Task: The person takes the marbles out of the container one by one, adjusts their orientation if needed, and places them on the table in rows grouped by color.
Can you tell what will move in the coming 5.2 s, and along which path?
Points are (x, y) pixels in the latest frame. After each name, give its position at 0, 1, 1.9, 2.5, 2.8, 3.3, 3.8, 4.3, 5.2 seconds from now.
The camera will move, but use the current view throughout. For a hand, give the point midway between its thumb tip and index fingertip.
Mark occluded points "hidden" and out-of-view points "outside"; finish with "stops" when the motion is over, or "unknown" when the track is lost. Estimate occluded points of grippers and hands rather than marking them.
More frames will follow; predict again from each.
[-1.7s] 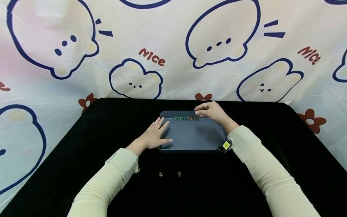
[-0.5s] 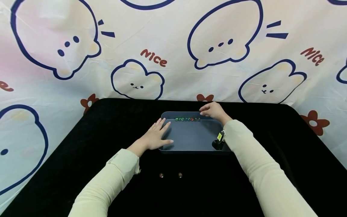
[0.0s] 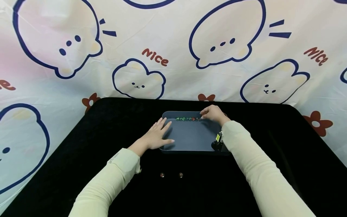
dark glass marble: (201, 119) (201, 120) (202, 118) (200, 116) (199, 116) (196, 121) (198, 127) (198, 136) (199, 151)
right hand: (197, 116) (197, 121) (198, 118) (197, 115) (196, 116) (193, 121) (194, 127) (194, 136) (196, 150)

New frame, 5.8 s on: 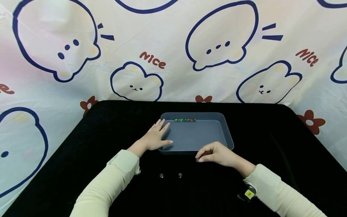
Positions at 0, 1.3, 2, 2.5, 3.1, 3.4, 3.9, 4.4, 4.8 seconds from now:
dark glass marble: (197, 160) (200, 173) stops
right hand: (194, 159) (195, 174) (196, 175) (195, 175) (195, 171) (195, 167) (196, 150) (194, 137) (194, 128)

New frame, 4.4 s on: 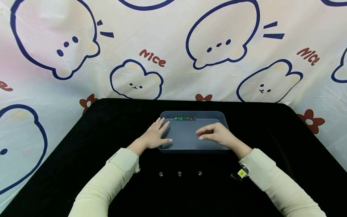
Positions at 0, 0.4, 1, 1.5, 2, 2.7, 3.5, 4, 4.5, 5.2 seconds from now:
right hand: (194, 136) (194, 127) (192, 119) (191, 116) (192, 113) (190, 115) (190, 118) stops

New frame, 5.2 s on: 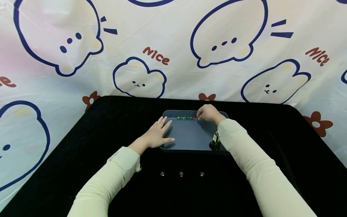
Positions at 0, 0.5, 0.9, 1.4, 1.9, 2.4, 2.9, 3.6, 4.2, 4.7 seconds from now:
dark glass marble: (198, 118) (198, 116) (200, 117) (203, 118) (203, 121) (205, 123) (209, 128) (213, 139) (217, 148) (220, 156)
right hand: (194, 118) (194, 116) (196, 116) (198, 118) (199, 121) (201, 123) (204, 128) (209, 139) (213, 148) (216, 156)

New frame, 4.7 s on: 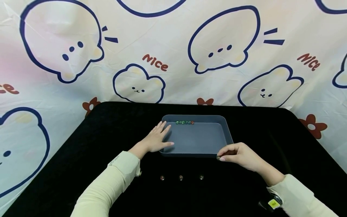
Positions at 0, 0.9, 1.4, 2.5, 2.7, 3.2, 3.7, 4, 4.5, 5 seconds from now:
dark glass marble: (219, 158) (220, 174) (220, 176) stops
right hand: (215, 158) (216, 174) (215, 177) (215, 178) (215, 176) (216, 167) (214, 152) (211, 140) (204, 125) (198, 119)

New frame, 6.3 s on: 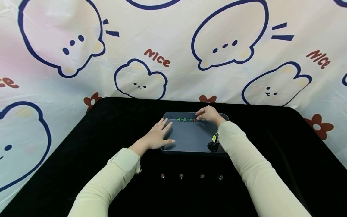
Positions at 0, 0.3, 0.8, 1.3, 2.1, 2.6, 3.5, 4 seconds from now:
red glass marble: (195, 120) (195, 120) (195, 120) (196, 121) (196, 118) (196, 118) (213, 130) (220, 139)
right hand: (193, 116) (192, 119) (191, 120) (191, 121) (192, 118) (193, 118) (209, 130) (216, 138)

